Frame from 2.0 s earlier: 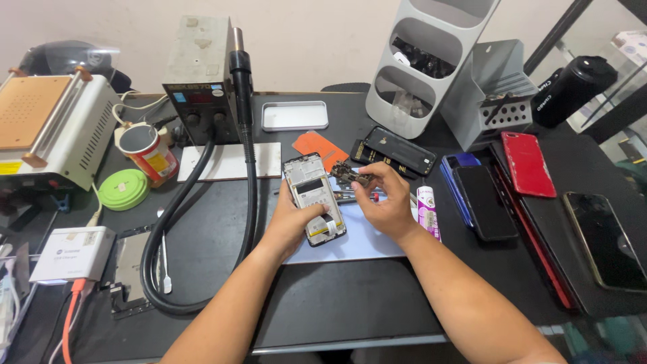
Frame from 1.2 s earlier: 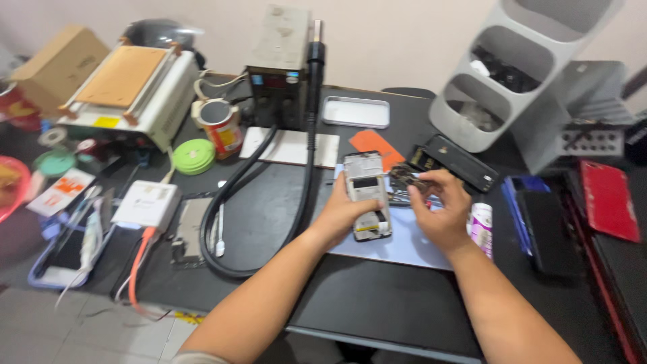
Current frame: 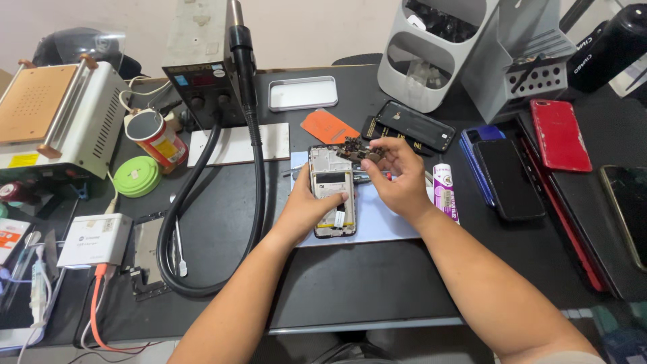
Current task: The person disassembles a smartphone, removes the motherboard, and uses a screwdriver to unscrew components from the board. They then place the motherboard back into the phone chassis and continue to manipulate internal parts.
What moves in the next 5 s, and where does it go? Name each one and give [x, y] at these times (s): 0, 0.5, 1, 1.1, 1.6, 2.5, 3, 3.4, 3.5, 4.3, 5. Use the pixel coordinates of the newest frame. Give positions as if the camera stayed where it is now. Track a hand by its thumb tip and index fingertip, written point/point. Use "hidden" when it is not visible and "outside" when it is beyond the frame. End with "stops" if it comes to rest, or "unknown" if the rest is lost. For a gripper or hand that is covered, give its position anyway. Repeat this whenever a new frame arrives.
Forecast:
phone motherboard: [359, 152] [356, 154] [354, 154] [354, 155] [356, 157] [352, 158] [346, 163] [341, 166] stops
left hand: [344, 196]/[330, 163] [348, 194]/[340, 166] [341, 191]/[337, 166] [339, 192]/[335, 168] [331, 184]/[328, 163] [330, 181]/[340, 171] [338, 193]/[336, 171] [341, 198]/[333, 165] [342, 198]/[334, 166] [328, 176]/[337, 168] [328, 175]/[336, 167]
right hand: [365, 163]/[372, 145] [362, 166]/[369, 145] [360, 165]/[367, 145] [362, 165]/[369, 146] [361, 169]/[370, 152] [365, 166]/[365, 146] [362, 165]/[366, 142] [357, 173]/[359, 155] [356, 173]/[358, 157] [352, 174]/[358, 159] [348, 171]/[353, 156]

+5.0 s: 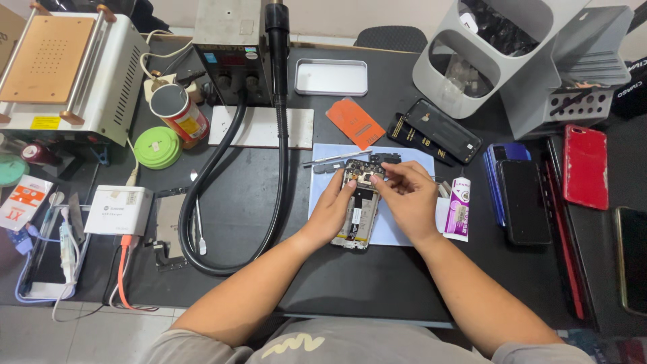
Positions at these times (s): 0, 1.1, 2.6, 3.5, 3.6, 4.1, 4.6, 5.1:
opened smartphone chassis: [358, 205] [357, 210] [369, 218] [362, 228] [363, 229] [365, 227] [364, 228] [370, 229]
phone motherboard: [364, 175] [364, 180] [349, 213] [342, 228] stops
left hand: [352, 182]/[360, 172] [348, 178]/[363, 183] [352, 244]/[355, 196] [346, 247]/[346, 206] [345, 248]/[348, 205] [341, 247]/[345, 205] [339, 249]/[346, 209] [343, 243]/[342, 226]
right hand: [373, 180]/[380, 166] [382, 175]/[378, 173] [387, 243]/[371, 195] [379, 248]/[361, 207] [379, 250]/[363, 205] [374, 249]/[369, 201] [369, 257]/[364, 210] [390, 203]/[392, 186]

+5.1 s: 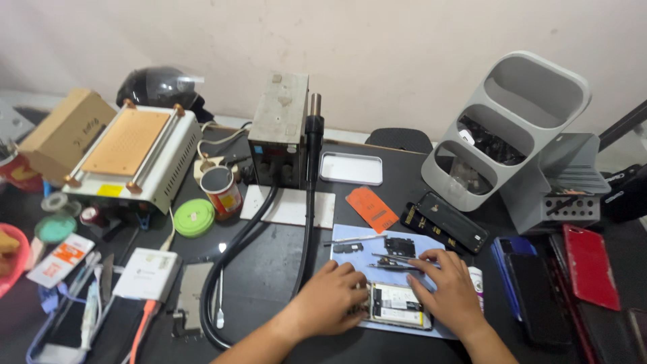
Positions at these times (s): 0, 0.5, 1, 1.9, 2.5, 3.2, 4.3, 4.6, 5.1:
red-capped screwdriver: [400, 265] [402, 266] [425, 254] [468, 260] [458, 275] [518, 250] [434, 268] stops
right hand: [409, 280]/[411, 263] [404, 278]/[404, 268] [424, 269]/[426, 259] [463, 270]/[504, 259] [450, 281]/[491, 284] [519, 253]/[576, 241] [426, 277]/[452, 258] stops

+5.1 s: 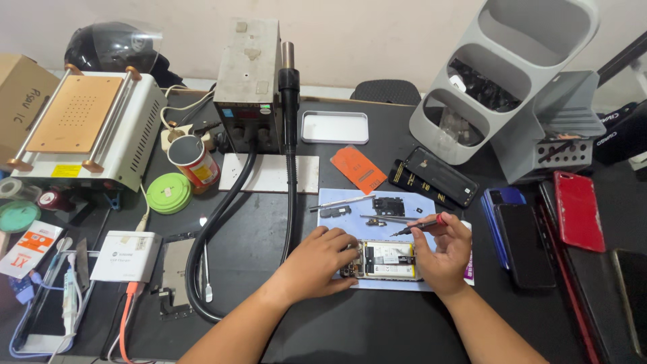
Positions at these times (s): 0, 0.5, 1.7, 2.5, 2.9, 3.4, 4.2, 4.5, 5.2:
phone motherboard: [353, 260] [354, 254] [354, 245] [353, 251] stops
red-capped screwdriver: [418, 226] [405, 236] [401, 209] [411, 208] [413, 210] [408, 214] [418, 214] [426, 210] [408, 224]
left hand: [352, 283]/[355, 257] [368, 262]/[364, 245] [351, 265]/[348, 241] [348, 272]/[352, 241] [353, 275]/[354, 232] [355, 261]/[352, 225] [344, 239]/[338, 220] [349, 237]/[343, 218] [371, 243]/[366, 238]
right hand: [414, 232]/[441, 214] [397, 244]/[427, 228] [395, 219]/[420, 200] [399, 219]/[430, 194] [399, 219]/[431, 197] [398, 222]/[432, 199] [404, 222]/[438, 206] [418, 215]/[456, 193] [398, 231]/[436, 210]

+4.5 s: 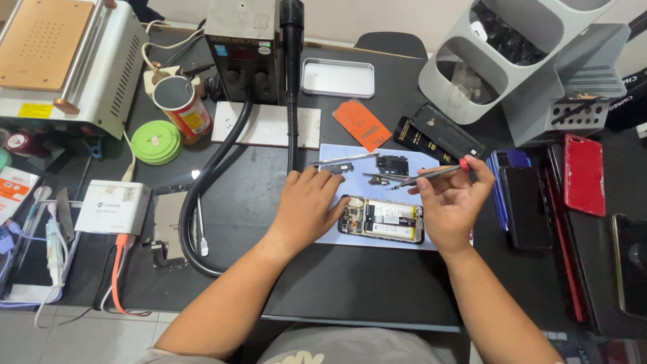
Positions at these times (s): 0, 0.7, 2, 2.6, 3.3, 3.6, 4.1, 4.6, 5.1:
red-capped screwdriver: [430, 175] [408, 190] [443, 182] [574, 162] [482, 167] [460, 169] [433, 170] [433, 163] [384, 180]
left hand: [347, 200]/[341, 181] [370, 208]/[366, 203] [362, 209]/[358, 183] [65, 245]/[268, 155] [348, 209]/[352, 185] [345, 211]/[350, 191] [348, 214]/[348, 189] [342, 239]/[351, 198] [345, 241]/[346, 209]
right hand: [420, 181]/[463, 158] [398, 196]/[439, 176] [427, 178]/[457, 182] [593, 173]/[591, 154] [518, 163]/[594, 140] [564, 140]/outside [419, 156]/[424, 152] [424, 168]/[449, 147] [379, 190]/[400, 166]

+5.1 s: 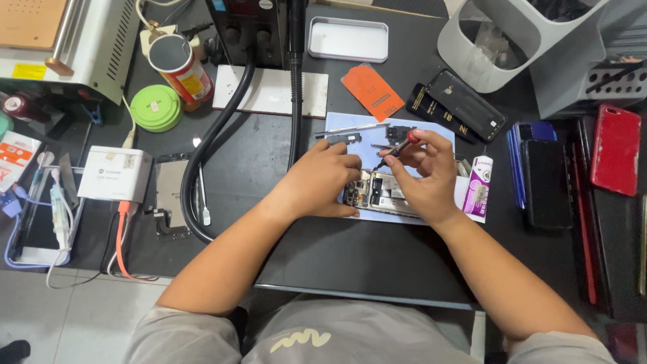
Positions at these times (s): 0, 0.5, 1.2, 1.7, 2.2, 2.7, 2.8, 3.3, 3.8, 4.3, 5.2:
opened smartphone chassis: [382, 194] [384, 192] [381, 192] [389, 193] [375, 191] [373, 191] [373, 191] [373, 191] [373, 191] [381, 196] [374, 183]
phone motherboard: [357, 190] [357, 188] [357, 191] [358, 190] [342, 191] [340, 190] [340, 190] [340, 190] hidden hidden [344, 188]
red-capped screwdriver: [395, 151] [397, 155] [397, 160] [439, 136] [432, 126] [458, 136] [448, 134] [430, 154] [430, 132] [427, 131] [409, 167]
black plastic motherboard cover: [398, 134] [398, 134] [398, 134] [398, 134] [398, 134] [398, 134] [398, 134] [398, 134] [404, 132] [405, 135] [387, 185]
small dark speaker module: [344, 139] [344, 139] [344, 139] [344, 139] [344, 139] [344, 139] [344, 139] [353, 145] [362, 135] stops
left hand: [351, 216]/[353, 182] [362, 189]/[358, 172] [361, 179]/[359, 175] [361, 212]/[366, 180] [349, 218]/[357, 165] [336, 160]/[335, 137] [337, 152]/[334, 137] [336, 148]/[340, 138] [365, 202]/[362, 155] [369, 219]/[381, 168] [357, 186]/[369, 153]
right hand: [389, 162]/[414, 136] [393, 163]/[427, 134] [390, 169]/[425, 145] [430, 143]/[475, 128] [430, 142]/[457, 115] [448, 136]/[458, 112] [435, 142]/[439, 121] [412, 156]/[418, 152] [415, 139]/[423, 127] [411, 144]/[419, 128] [400, 186]/[398, 177]

